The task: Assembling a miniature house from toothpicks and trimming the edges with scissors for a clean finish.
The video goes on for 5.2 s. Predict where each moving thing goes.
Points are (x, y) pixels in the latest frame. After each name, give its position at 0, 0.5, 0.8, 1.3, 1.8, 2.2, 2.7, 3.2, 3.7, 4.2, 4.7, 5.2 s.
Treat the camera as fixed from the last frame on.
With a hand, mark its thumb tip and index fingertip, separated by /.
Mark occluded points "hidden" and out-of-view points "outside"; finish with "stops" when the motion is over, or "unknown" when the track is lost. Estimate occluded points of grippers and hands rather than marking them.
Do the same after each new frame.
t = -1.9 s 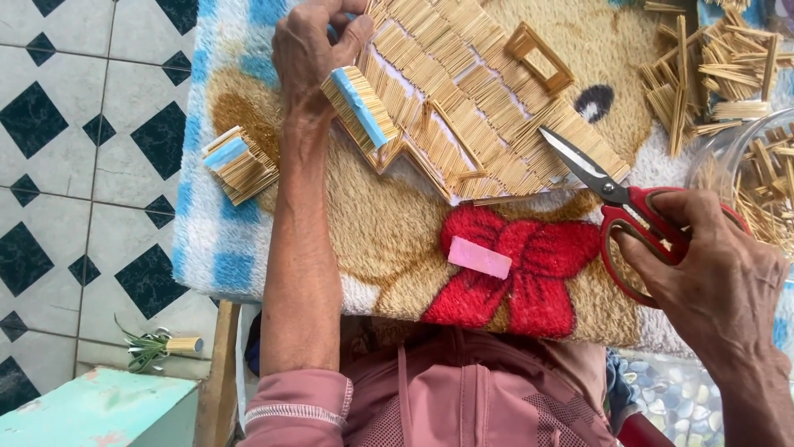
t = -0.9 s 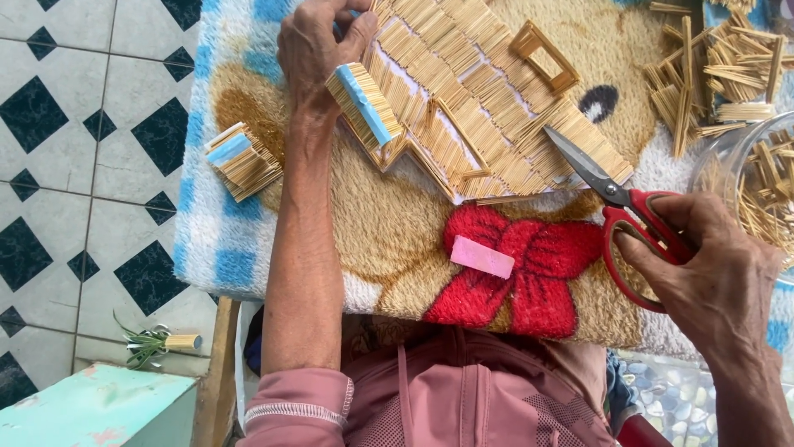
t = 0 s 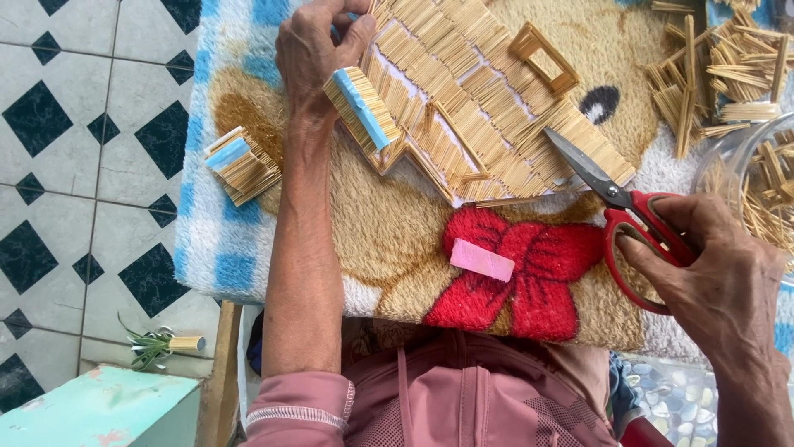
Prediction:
red-handled scissors: (631, 205) (632, 198) (635, 203) (623, 203) (652, 194) (639, 207) (647, 188) (636, 195) (639, 193) (635, 199) (629, 207) (625, 196)
left hand: (368, 15)/(366, 11) (369, 8)/(367, 8) (370, 11)/(369, 7) (369, 4)/(368, 5) (377, 7)/outside (369, 7)/(371, 2) (365, 8)/(367, 7) (366, 6)/(367, 9) (371, 7)/(369, 6) (369, 12)/(369, 3) (373, 8)/(361, 14) (372, 7)/(357, 25)
right hand: (622, 242)/(652, 209) (620, 238)/(647, 200) (627, 249)/(655, 205) (616, 243)/(638, 209) (642, 234)/(671, 202) (622, 257)/(668, 216) (632, 242)/(685, 189) (641, 239)/(677, 194) (644, 238)/(683, 192) (640, 242)/(674, 197) (638, 249)/(666, 206) (632, 243)/(655, 206)

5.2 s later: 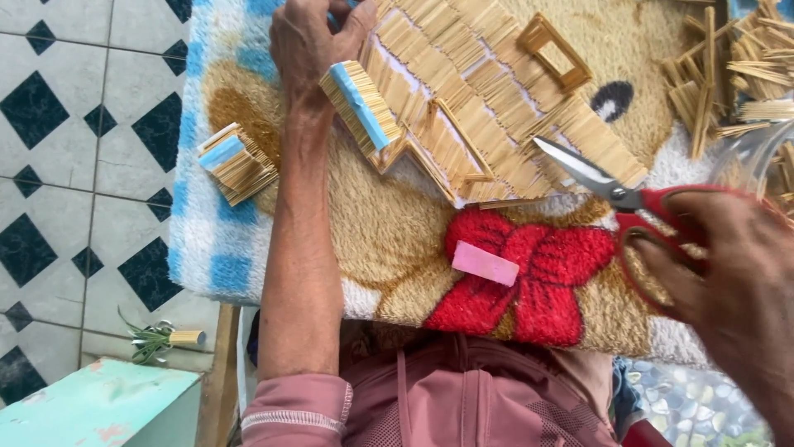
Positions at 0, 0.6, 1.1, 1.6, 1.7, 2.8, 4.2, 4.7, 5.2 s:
red-handled scissors: (636, 202) (611, 202) (612, 206) (607, 208) (611, 213) (592, 223) (607, 211) (667, 202) (649, 215)
left hand: (372, 0)/(357, 19) (369, 2)/outside (368, 6)/outside stops
right hand: (643, 251)/(668, 213) (604, 236)/(637, 210) (602, 246)/(642, 211) (611, 248)/(642, 215) (608, 246)/(641, 221) (540, 140)/(538, 131) (614, 269)/(646, 229) (654, 270)/(699, 213) (637, 279)/(686, 212)

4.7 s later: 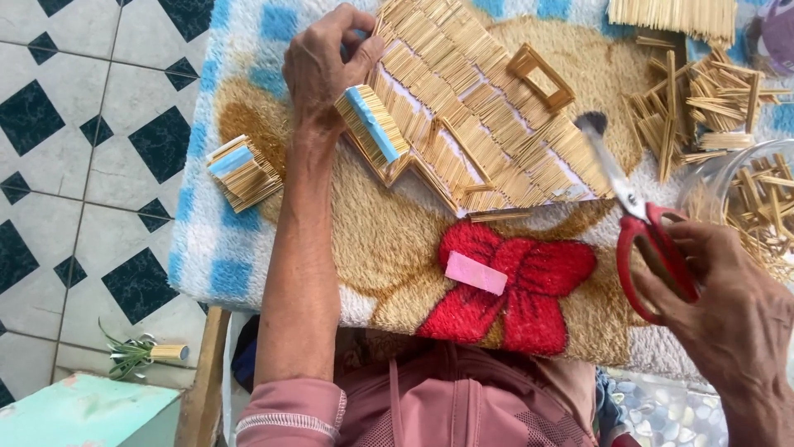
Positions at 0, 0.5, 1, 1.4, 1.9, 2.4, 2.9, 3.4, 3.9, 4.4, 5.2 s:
red-handled scissors: (638, 216) (622, 228) (628, 210) (634, 198) (603, 220) (595, 222) (604, 217) (597, 224) (615, 215) (616, 218) (604, 218)
right hand: (629, 280)/(667, 228) (614, 289)/(655, 227) (624, 279)/(667, 207) (631, 257)/(672, 196) (592, 262)/(634, 225) (586, 257)/(624, 230) (598, 257)/(634, 223) (584, 261)/(619, 237) (610, 254)/(647, 227) (619, 258)/(644, 224) (603, 260)/(632, 227)

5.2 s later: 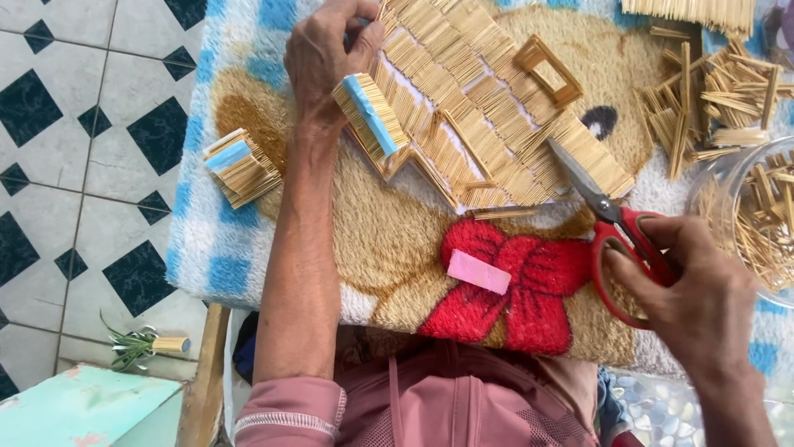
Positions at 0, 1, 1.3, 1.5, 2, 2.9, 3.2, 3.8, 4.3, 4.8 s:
red-handled scissors: (614, 219) (626, 247) (605, 254) stops
right hand: (612, 261)/(643, 228) (622, 280)/(654, 254) (611, 296)/(630, 255) (625, 300)/(642, 254) (590, 120)/(580, 118) (578, 119)/(570, 121) (579, 125)/(567, 119) (589, 131)/(580, 122) (723, 99)/(745, 93) (635, 170)/(638, 175)

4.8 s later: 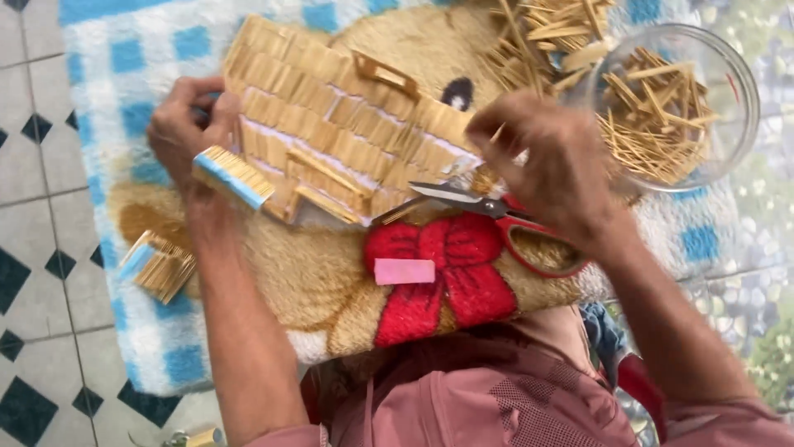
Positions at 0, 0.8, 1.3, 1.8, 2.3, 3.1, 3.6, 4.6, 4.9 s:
red-handled scissors: (502, 211) (502, 211) (507, 212) (520, 216) (518, 159) (556, 189) (573, 176) (506, 164) (498, 174)
toothpick house panel: (335, 128) (338, 129) (347, 127) (349, 135) (357, 136) (346, 130) (344, 130) stops
right hand: (477, 131)/(476, 136) (469, 186)/(468, 164) (527, 236)/(528, 192) (551, 247)/(541, 212) (561, 167)/(549, 165) (563, 238)/(575, 198) (581, 223)/(595, 180) (517, 199)/(532, 156) (507, 206)/(522, 169)

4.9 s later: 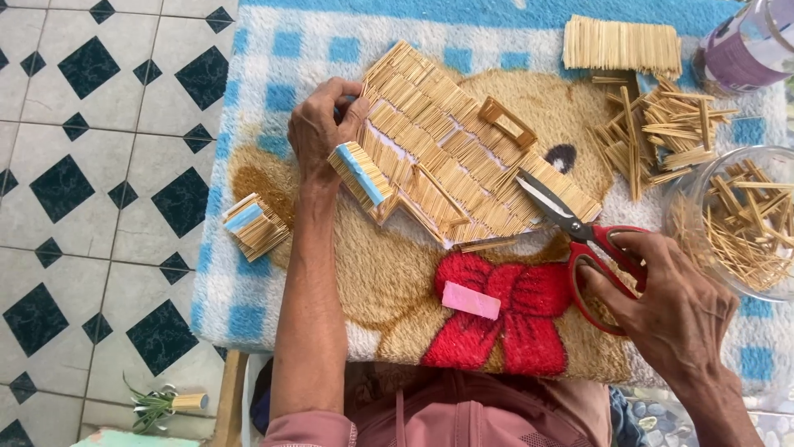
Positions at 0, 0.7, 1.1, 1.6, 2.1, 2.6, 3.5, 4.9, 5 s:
red-handled scissors: (588, 236) (592, 230) (587, 237) (592, 236) (600, 264) (601, 312) stops
right hand: (589, 267)/(614, 239) (597, 259)/(619, 230) (588, 271)/(607, 243) (593, 262)/(604, 253) (602, 301)/(625, 273) (594, 253)/(600, 262) (520, 189)/(512, 183) outside outside

